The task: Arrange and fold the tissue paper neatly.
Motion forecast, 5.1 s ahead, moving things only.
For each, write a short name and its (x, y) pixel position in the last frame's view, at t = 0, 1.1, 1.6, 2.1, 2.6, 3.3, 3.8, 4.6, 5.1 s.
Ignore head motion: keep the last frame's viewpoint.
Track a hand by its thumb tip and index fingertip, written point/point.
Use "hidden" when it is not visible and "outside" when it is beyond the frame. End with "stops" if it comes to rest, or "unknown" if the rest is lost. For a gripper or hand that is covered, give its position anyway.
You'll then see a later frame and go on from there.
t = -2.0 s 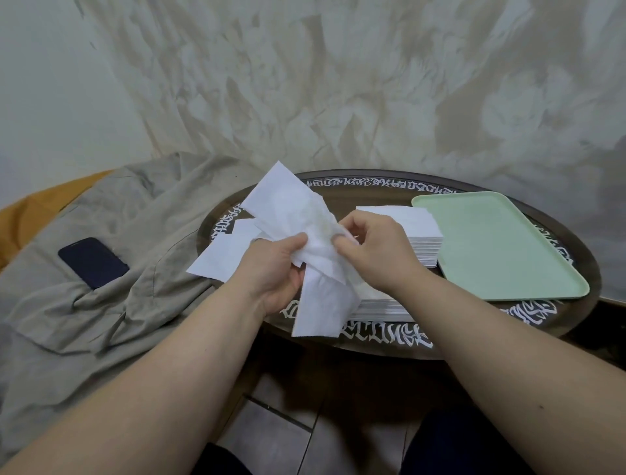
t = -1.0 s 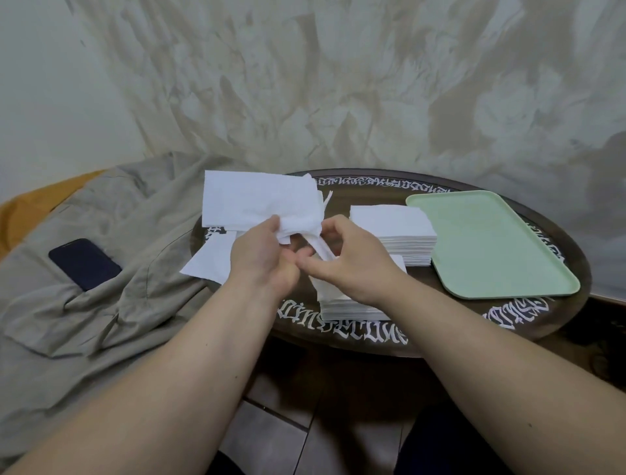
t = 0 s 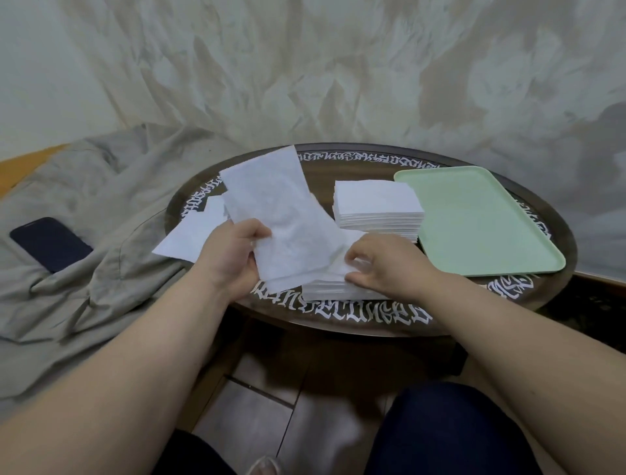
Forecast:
bunch of white tissues: (281, 217) (269, 209) (281, 226) (322, 246) (320, 225) (314, 240) (287, 221) (306, 229) (304, 232)
left hand: (270, 236)/(277, 212) (264, 197)/(272, 193) (277, 214)/(284, 200) (315, 234)/(314, 220) (319, 225)/(334, 203) (309, 219)/(318, 210) (278, 200)/(282, 193) (301, 196)/(325, 210) (292, 201)/(318, 209)
right hand: (341, 271)/(343, 254) (357, 221)/(357, 218) (388, 209)/(399, 222) (344, 206)/(342, 197) (332, 181)/(329, 187) (330, 191)/(335, 200) (370, 177)/(368, 180) (304, 217)/(306, 225) (299, 212)/(297, 224)

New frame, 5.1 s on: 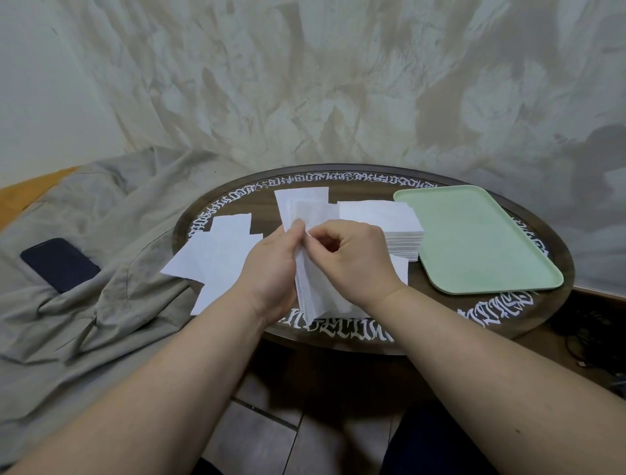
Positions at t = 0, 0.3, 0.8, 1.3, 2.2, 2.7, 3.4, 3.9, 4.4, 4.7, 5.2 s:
bunch of white tissues: (309, 253) (308, 256) (308, 263) (326, 266) (358, 265) (342, 268) (367, 221) (367, 244) (367, 243) (369, 247) (361, 235)
left hand: (298, 224)/(323, 230) (301, 228)/(320, 226) (293, 220)/(315, 232) (324, 224)/(335, 236) (318, 262)/(313, 254) (305, 261)/(307, 279) (350, 205)/(353, 188) (349, 229)/(355, 208) (341, 226)/(347, 212) (360, 228)/(358, 211) (344, 214)/(328, 189)
right hand: (305, 234)/(303, 245) (311, 241)/(303, 243) (325, 233)/(326, 237) (328, 219)/(324, 220) (399, 265)/(396, 242) (353, 295)/(350, 274) (382, 224)/(374, 218) (375, 234)/(369, 207) (386, 217)/(385, 177) (386, 221)/(373, 193) (384, 255)/(378, 253)

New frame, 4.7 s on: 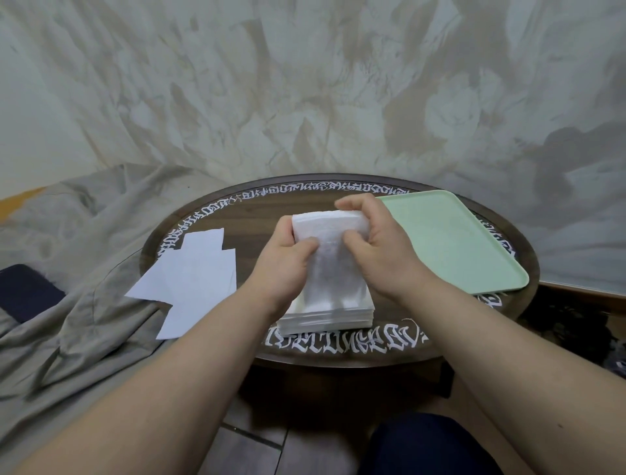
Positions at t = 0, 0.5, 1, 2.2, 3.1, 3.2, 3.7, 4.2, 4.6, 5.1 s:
bunch of white tissues: (332, 260) (324, 247) (318, 240) (320, 282) hidden hidden hidden hidden hidden hidden
loose white tissue sheets: (191, 278) (191, 278) (191, 278) (191, 278) (191, 278) (171, 288) (153, 287) (163, 291) (183, 283) (175, 274)
left hand: (321, 241)/(320, 223) (304, 228)/(288, 204) (281, 240)/(288, 242) (284, 279)/(272, 256) (190, 286)/(168, 265) (166, 294)/(140, 286) (175, 294)/(165, 293) (174, 290)/(172, 296) (206, 289)/(186, 295) (194, 271)/(175, 277)
right hand: (347, 233)/(332, 206) (349, 266)/(343, 265) (357, 256)/(352, 240) (354, 278)/(357, 242) (226, 291)/(227, 249) (198, 301)/(205, 263) (193, 310)/(200, 294) (202, 288)/(224, 258) (234, 266)/(246, 236) (227, 256)/(224, 251)

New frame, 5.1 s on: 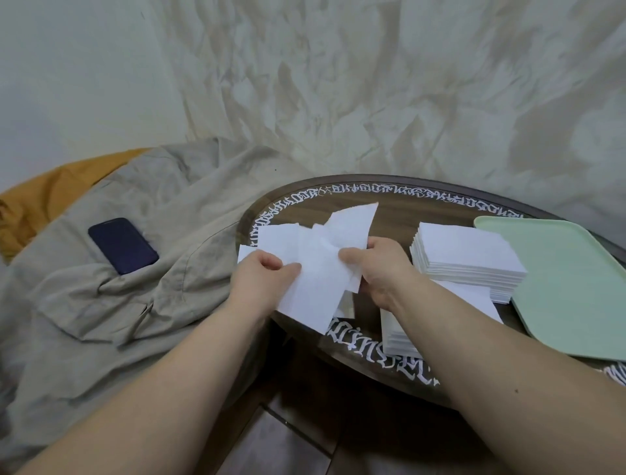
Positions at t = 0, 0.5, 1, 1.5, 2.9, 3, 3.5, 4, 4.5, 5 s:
loose white tissue sheets: (315, 271) (315, 259) (305, 269) (302, 251) (295, 273) (271, 280) (254, 286) (285, 281) (295, 276) (300, 272)
single white tissue: (344, 306) (344, 306) (344, 306) (344, 306) (344, 306) (344, 306) (307, 275) (294, 286) (307, 280) (301, 277)
left hand: (305, 264)/(285, 267) (331, 268)/(319, 238) (310, 256)/(318, 259) (273, 237)/(290, 241) (279, 246)/(295, 244) (265, 251)/(278, 251) (242, 259)/(254, 261) (275, 255)/(288, 254) (273, 238)/(294, 239) (273, 243)/(296, 241)
right hand: (340, 256)/(339, 250) (332, 217)/(306, 238) (312, 228)/(343, 201) (351, 217)/(351, 212) (323, 256)/(321, 249) (327, 271)/(329, 270) (330, 267)/(324, 263) (307, 281)/(299, 271) (306, 259)/(302, 253) (303, 256)/(297, 250)

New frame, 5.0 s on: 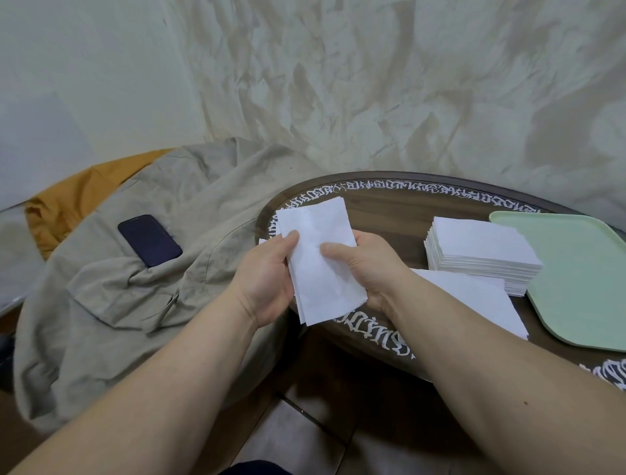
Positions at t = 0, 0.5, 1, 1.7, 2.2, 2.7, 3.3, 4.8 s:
loose white tissue sheets: (320, 261) (312, 261) (248, 279) (311, 260) (414, 264) (413, 261) (450, 291) (434, 287)
left hand: (293, 235)/(315, 234) (290, 234)/(310, 236) (227, 257)/(239, 257) (279, 220)/(304, 225) (405, 248)/(415, 245) (403, 222)/(421, 232) (429, 247)/(449, 254) (414, 257)/(432, 256)
right hand: (322, 247)/(317, 241) (314, 246)/(310, 243) (292, 267)/(298, 246) (344, 252)/(341, 254) (464, 236)/(455, 247) (561, 218)/(564, 200) (462, 262)/(462, 250) (455, 255)/(462, 234)

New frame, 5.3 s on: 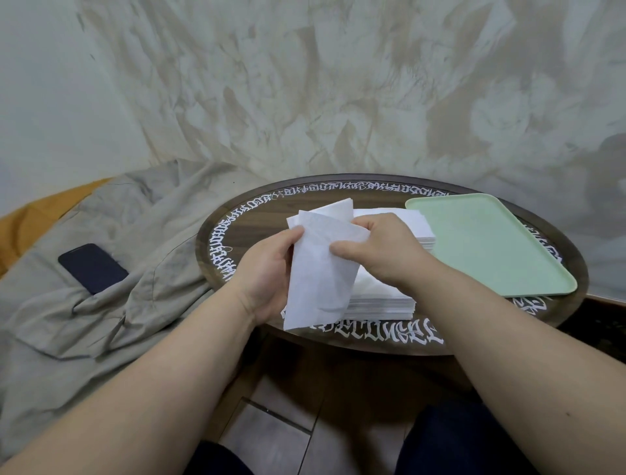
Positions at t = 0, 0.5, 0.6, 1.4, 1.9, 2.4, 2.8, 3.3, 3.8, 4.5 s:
loose white tissue sheets: (323, 266) (331, 263) (332, 265) (327, 254) (375, 263) (365, 271) (365, 271) hidden hidden hidden
thick stack of white tissues: (379, 299) (379, 299) (379, 299) (379, 299) (379, 299) (379, 299) (379, 299) (368, 285) (373, 284) (350, 227)
left hand: (301, 233)/(325, 237) (293, 221)/(321, 226) (294, 217)/(322, 224) (303, 226)/(314, 215) (335, 259)/(328, 262) (329, 280)/(319, 279) (333, 284)/(321, 283) (338, 275)/(328, 294) (357, 266)/(344, 289) (320, 228)/(326, 226)
right hand: (331, 247)/(337, 250) (336, 231)/(326, 224) (335, 232)/(323, 226) (336, 237)/(354, 205) (403, 267)/(406, 232) (401, 269)/(399, 242) (402, 266)/(399, 238) (389, 274)/(397, 255) (397, 283)/(399, 255) (411, 234)/(376, 262)

